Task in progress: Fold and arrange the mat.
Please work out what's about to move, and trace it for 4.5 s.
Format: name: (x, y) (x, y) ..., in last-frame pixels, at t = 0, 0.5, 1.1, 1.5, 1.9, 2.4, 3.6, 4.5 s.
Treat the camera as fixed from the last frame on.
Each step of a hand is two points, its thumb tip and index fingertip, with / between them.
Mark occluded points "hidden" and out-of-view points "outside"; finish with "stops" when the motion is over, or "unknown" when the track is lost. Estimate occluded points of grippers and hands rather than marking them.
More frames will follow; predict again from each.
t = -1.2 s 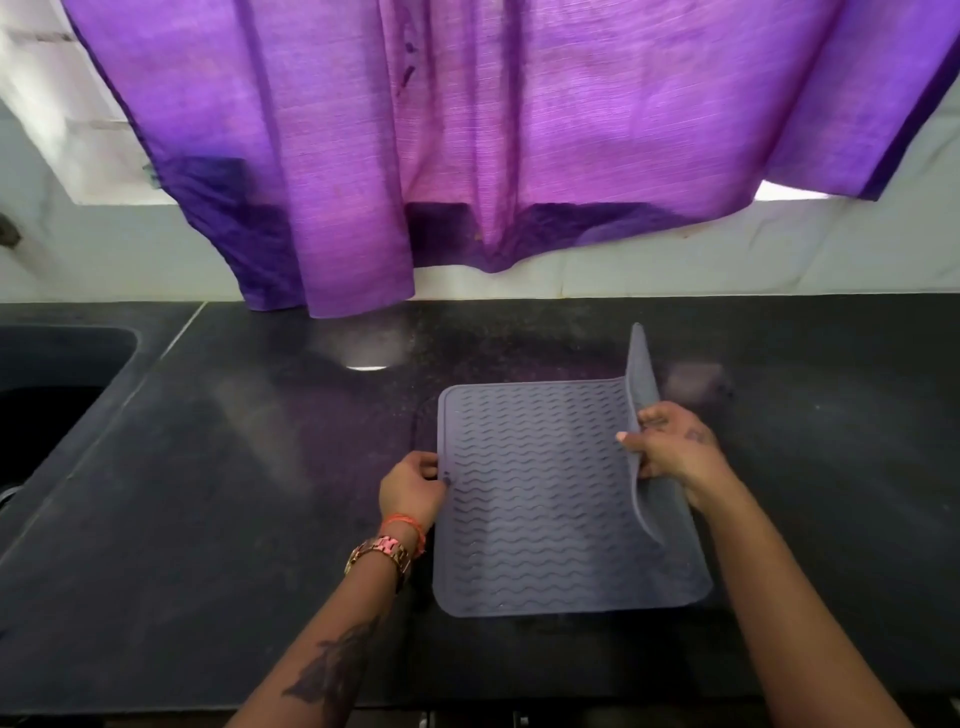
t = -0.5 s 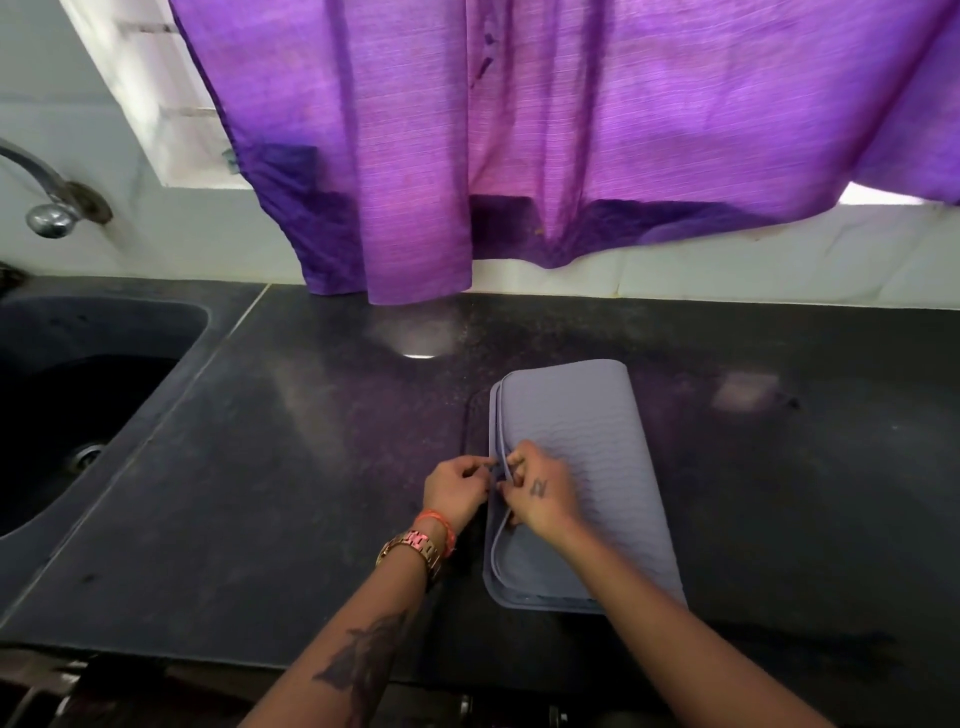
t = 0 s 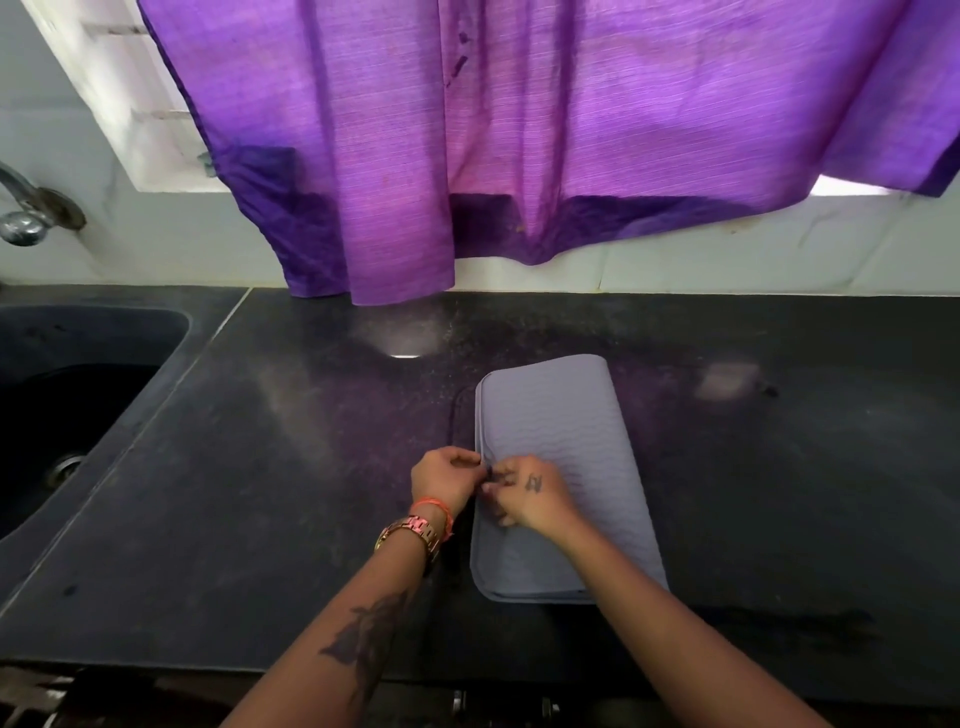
gray silicone mat: (562, 473) (562, 480) (526, 471) (419, 462) (303, 469) (270, 479) (261, 470) (240, 473)
left hand: (483, 469)/(482, 462) (490, 454)/(485, 458) (448, 469)/(446, 436) (349, 499)/(334, 465) (271, 528)/(235, 516) (249, 534)/(207, 538) (222, 524)/(232, 498) (217, 415)/(224, 416)
right hand: (485, 485)/(486, 480) (607, 449)/(631, 449) (568, 434)/(566, 423) (443, 400)/(442, 382) (312, 397)/(305, 375) (280, 405)/(276, 385) (276, 549)/(291, 509) (302, 435)/(300, 411)

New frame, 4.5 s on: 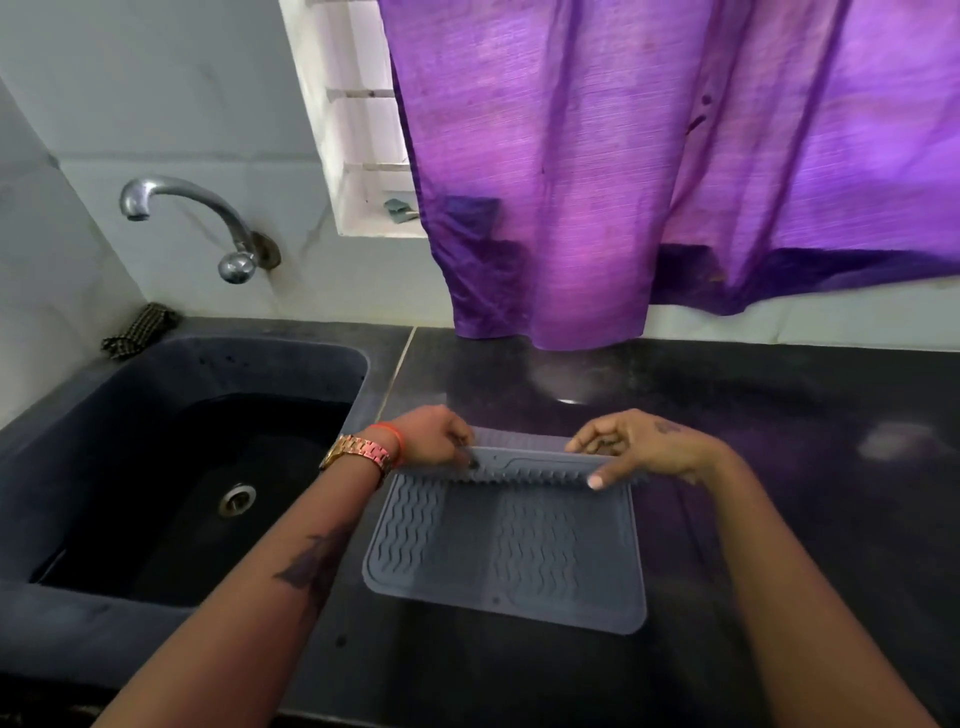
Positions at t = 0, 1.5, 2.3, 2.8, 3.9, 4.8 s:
gray silicone mat: (507, 525) (515, 481) (484, 461) (482, 461) (476, 455) (472, 461)
left hand: (469, 461)/(473, 462) (435, 383)/(429, 389) (409, 369)/(399, 371) (412, 369)/(400, 371) (383, 454)/(363, 449) (372, 465)/(354, 465)
right hand: (586, 490)/(568, 463) (597, 401)/(609, 400) (559, 377)/(569, 378) (560, 387)/(567, 384) (557, 500)/(571, 476) (573, 504)/(566, 478)

